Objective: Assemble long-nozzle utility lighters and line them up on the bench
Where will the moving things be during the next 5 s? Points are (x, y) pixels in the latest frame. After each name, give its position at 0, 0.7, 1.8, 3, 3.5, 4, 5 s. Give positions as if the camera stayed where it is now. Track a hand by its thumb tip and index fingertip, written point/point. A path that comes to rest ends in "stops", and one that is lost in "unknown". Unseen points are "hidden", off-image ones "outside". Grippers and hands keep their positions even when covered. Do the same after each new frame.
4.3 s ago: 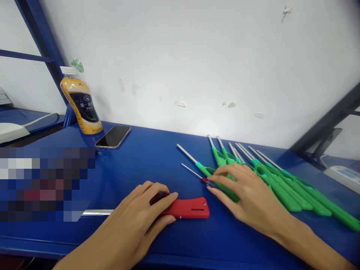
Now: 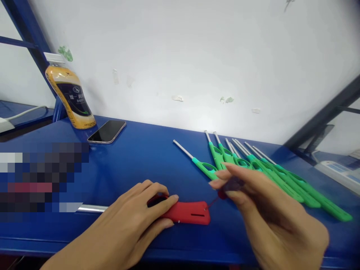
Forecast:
small screwdriver with red and blue handle: (223, 193) (223, 195) (222, 202) (224, 194) (222, 198) (226, 194) (227, 197)
right hand: (225, 188)/(225, 166) (229, 191)/(224, 166) (222, 199)/(222, 177) (232, 193)/(224, 168) (230, 194)/(220, 170) (232, 189)/(222, 173) (229, 192)/(219, 180)

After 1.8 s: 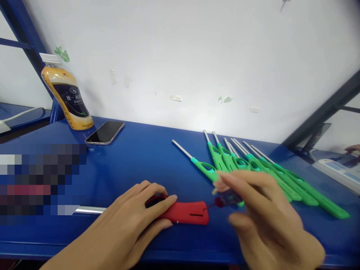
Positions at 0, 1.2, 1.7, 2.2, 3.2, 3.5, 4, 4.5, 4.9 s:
red long-nozzle lighter: (156, 205) (156, 205) (157, 205) (157, 205) (157, 204) (156, 204) (158, 211) (177, 180) (202, 171)
small screwdriver with red and blue handle: (220, 202) (222, 194) (220, 198) (224, 194) (225, 197) (247, 193) (188, 180) (183, 176) (187, 178)
left hand: (165, 216)/(182, 197) (166, 215)/(183, 194) (165, 216)/(182, 196) (166, 216)/(183, 196) (166, 215)/(183, 195) (165, 216)/(181, 196) (167, 220)/(181, 203) (146, 207)/(174, 197) (184, 206)/(204, 185)
right hand: (220, 199)/(220, 177) (230, 193)/(222, 168) (228, 194)/(217, 170) (230, 188)/(219, 172) (227, 192)/(216, 180) (249, 186)/(257, 182) (202, 193)/(188, 191) (205, 201)/(188, 175) (223, 183)/(211, 168)

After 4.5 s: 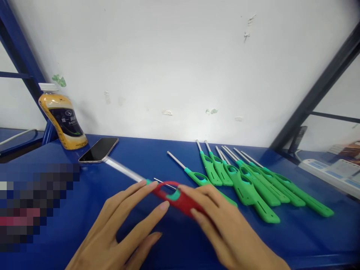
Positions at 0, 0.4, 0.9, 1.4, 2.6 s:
red long-nozzle lighter: (169, 194) (194, 182) (188, 190) (185, 191) (186, 175)
small screwdriver with red and blue handle: (174, 189) (179, 191) (147, 192) stops
left hand: (139, 225)/(166, 211) (178, 221)/(195, 196) (161, 204)/(165, 190) (200, 253)/(208, 225) (213, 243)/(217, 206)
right hand: (196, 212)/(179, 188) (214, 193)/(202, 179) (207, 197)/(201, 198) (199, 201)/(197, 193) (231, 189)/(227, 172)

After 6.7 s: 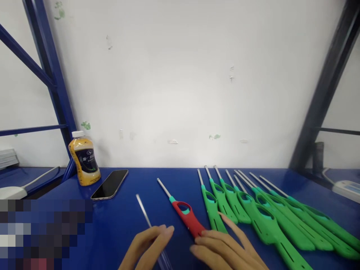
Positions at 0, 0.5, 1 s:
red long-nozzle lighter: hidden (190, 221) outside
small screwdriver with red and blue handle: hidden (269, 259) outside

